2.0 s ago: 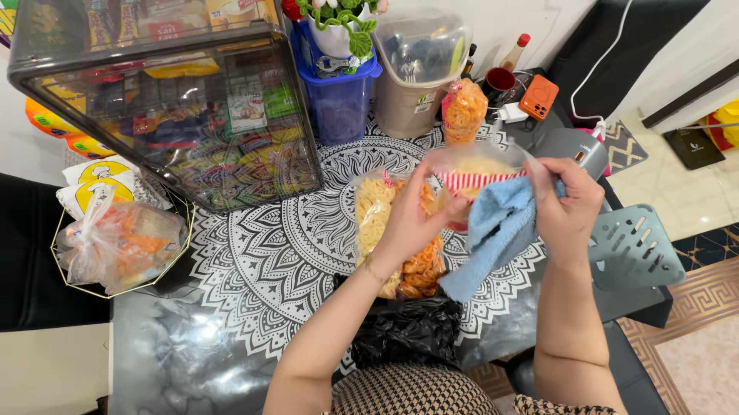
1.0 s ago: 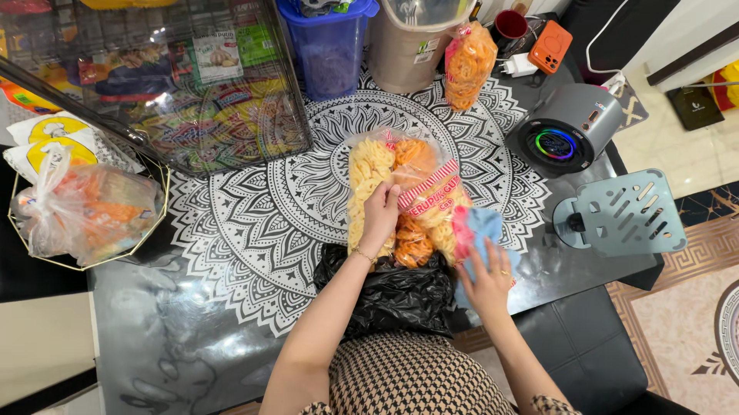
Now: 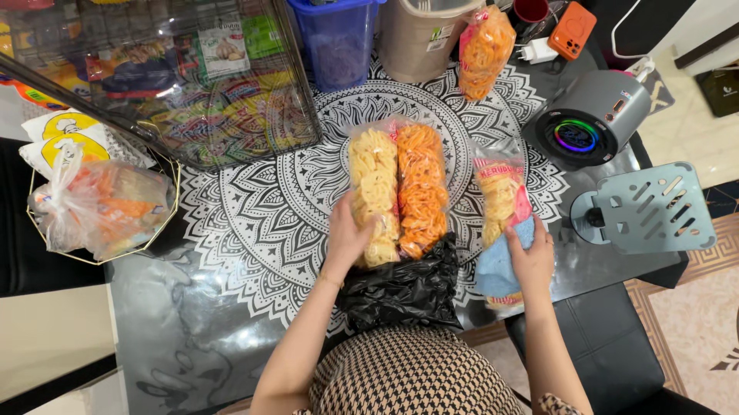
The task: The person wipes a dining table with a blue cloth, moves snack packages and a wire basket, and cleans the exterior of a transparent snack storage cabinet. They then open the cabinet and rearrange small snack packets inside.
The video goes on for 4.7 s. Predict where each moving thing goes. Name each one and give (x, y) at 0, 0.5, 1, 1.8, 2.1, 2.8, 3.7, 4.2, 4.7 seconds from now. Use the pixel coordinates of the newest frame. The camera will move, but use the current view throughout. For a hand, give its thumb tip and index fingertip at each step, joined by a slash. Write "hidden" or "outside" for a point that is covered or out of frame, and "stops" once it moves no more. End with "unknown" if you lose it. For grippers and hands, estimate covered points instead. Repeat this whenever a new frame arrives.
blue cleaning cloth: (501, 263) (496, 201) (476, 254) (469, 269) (474, 288) (566, 208) (387, 196) (305, 141) (318, 144)
cracker bag with pink label: (506, 219) (483, 158) (504, 174) stops
bag of pale yellow crackers: (374, 194) (398, 174) stops
bag of orange crackers: (421, 188) (441, 165) (451, 170) stops
black plastic bag: (401, 288) (401, 288) (428, 283) (443, 301) (456, 262) (555, 193) (560, 180) stops
transparent snack storage cabinet: (167, 69) (167, 69) (167, 69) (167, 69) (167, 69) (167, 69) (167, 69) (163, 58) (198, 96)
left hand: (382, 213)/(353, 186) (425, 219)/(384, 192) (423, 256)/(391, 208) (427, 265)/(432, 251) (454, 248)/(454, 228) (405, 257)/(400, 241) (239, 217)/(221, 205) (185, 147)/(137, 139) (204, 163)/(165, 150)
right hand: (507, 229)/(538, 213) (499, 178)/(505, 163) (460, 286)/(462, 259) (461, 280)/(470, 253) (482, 295)/(497, 272) (560, 217)/(571, 201) (394, 185)/(398, 163) (312, 131)/(321, 100) (332, 124)/(332, 104)

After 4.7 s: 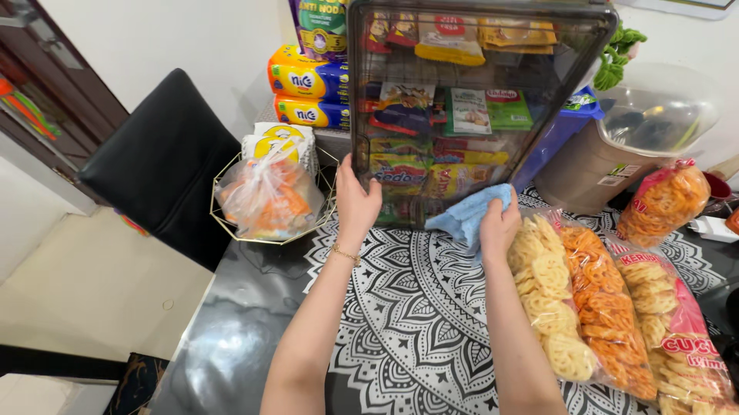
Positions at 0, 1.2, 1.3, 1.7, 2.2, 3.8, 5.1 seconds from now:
blue cleaning cloth: (470, 216) outside outside outside outside hidden (506, 366)
transparent snack storage cabinet: (456, 104) outside outside outside outside outside outside
left hand: (372, 180)/(350, 154) outside/(300, 393) outside/(296, 367) (338, 400)/(318, 356) (333, 407)/(317, 366) (254, 365)/(229, 335) outside
right hand: (498, 202)/(504, 186) outside outside (461, 375)/(491, 383) outside unknown

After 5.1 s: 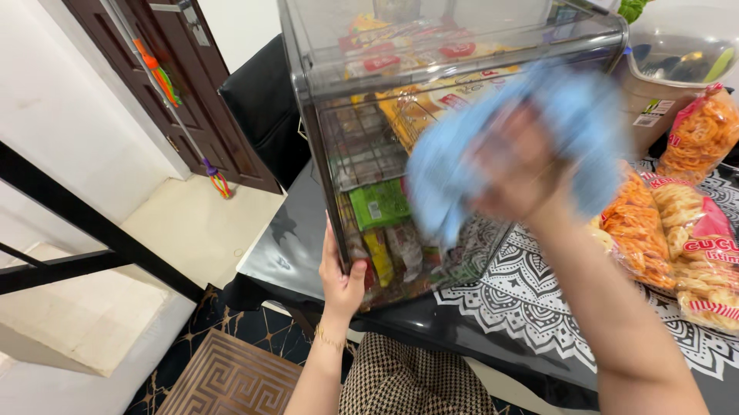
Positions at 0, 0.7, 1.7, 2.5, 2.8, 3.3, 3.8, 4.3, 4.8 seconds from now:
blue cleaning cloth: (514, 144) (655, 18) (512, 40) (610, 192) (562, 245) (405, 252) (556, 150) (430, 274) (530, 180)
transparent snack storage cabinet: (439, 133) (522, 101) (524, 117) (528, 131) (477, 131) (430, 113) (419, 121) (416, 125) (398, 122)
left hand: (365, 262)/(331, 218) (411, 187)/(396, 149) (382, 208)/(389, 179) (409, 216)/(402, 193) (374, 201)/(377, 203) (382, 255)/(357, 220) (414, 277)/(364, 241) (406, 278)/(367, 240) (412, 274)/(367, 238)
right hand: (479, 187)/(494, 158) (654, 53)/(706, 7) (440, 113)/(452, 57) (593, 201)/(596, 188) (543, 201)/(564, 186) (390, 275)/(390, 238) (502, 168)/(512, 151) (402, 292)/(408, 278) (521, 159)/(524, 150)

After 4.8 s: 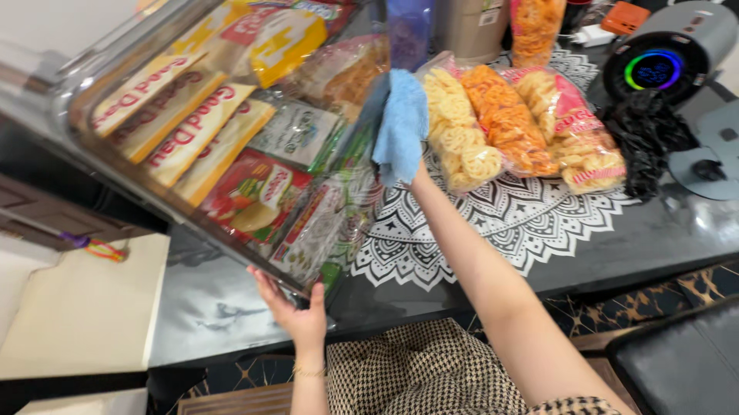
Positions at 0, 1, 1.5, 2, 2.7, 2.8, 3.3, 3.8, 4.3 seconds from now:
blue cleaning cloth: (402, 124) (399, 271) (396, 281) (391, 258) (487, 114) (477, 156) (474, 225) (448, 226) outside
transparent snack storage cabinet: (231, 127) (328, 87) (328, 96) (322, 95) (320, 101) (321, 99) (350, 117) (326, 110) (312, 106)
left hand: (320, 284)/(255, 273) (274, 217)/(257, 201) (276, 224)/(255, 206) (278, 230)/(260, 212) (285, 229)/(266, 211) (288, 228)/(270, 213) (335, 296)/(295, 261) (271, 266)/(283, 249) (279, 266)/(291, 244)
right hand: (385, 108)/(384, 96) (381, 306)/(381, 280) (381, 308)/(379, 286) (374, 289)/(373, 254) (438, 134)/(455, 106) (441, 157)/(453, 134) (442, 224)/(443, 209) (429, 234)/(427, 217) outside

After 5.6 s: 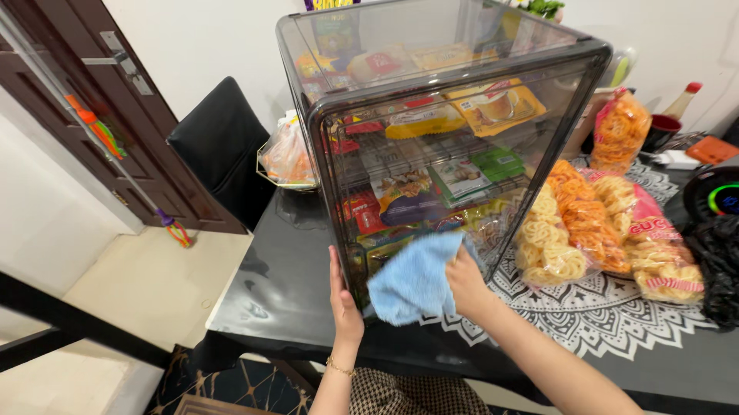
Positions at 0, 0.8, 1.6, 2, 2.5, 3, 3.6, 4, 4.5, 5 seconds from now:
blue cleaning cloth: (416, 279) (587, 46) (456, 229) (416, 271) (403, 282) outside (524, 353) (544, 382) (498, 303) (458, 299)
transparent snack storage cabinet: (433, 156) (422, 150) (424, 156) (447, 132) (445, 139) (468, 158) (440, 174) (438, 180) (424, 185) (413, 185)
left hand: (348, 294)/(331, 250) (366, 295)/(334, 251) (315, 266)/(320, 250) (373, 288)/(360, 262) (377, 288)/(359, 263) outside/(489, 368) (513, 340)/(517, 322) (556, 394)/(546, 347) (520, 316)/(515, 292) (464, 311)/(467, 299)
right hand: (422, 290)/(411, 268) (569, 52)/(592, 10) (447, 222)/(443, 189) (421, 271)/(408, 255) (432, 278)/(417, 273) outside/(639, 384) outside (658, 345)/(661, 328) (686, 343)/(683, 329) (686, 342)/(682, 333)

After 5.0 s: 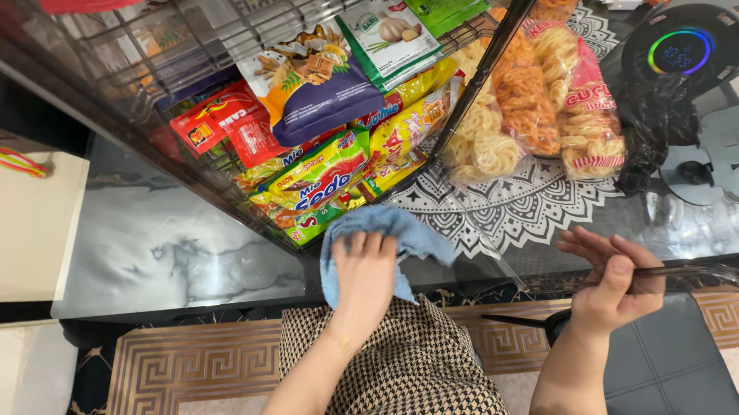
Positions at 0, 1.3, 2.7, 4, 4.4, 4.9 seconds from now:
blue cleaning cloth: (379, 242) (420, 251) (430, 267) (421, 300) (398, 281) (402, 257)
transparent snack storage cabinet: (300, 92) (309, 93) (311, 112) (296, 114) (298, 109) (294, 117)
left hand: (387, 255)/(390, 239) (431, 216)/(429, 195) (467, 260)/(474, 243) (430, 272)/(431, 245) (411, 201)/(414, 186) (415, 192)/(418, 179)
right hand: (621, 260)/(615, 245) (617, 262)/(613, 246) (610, 270)/(608, 256) (622, 261)/(620, 246) (620, 261)/(618, 247) (617, 273)/(615, 258)

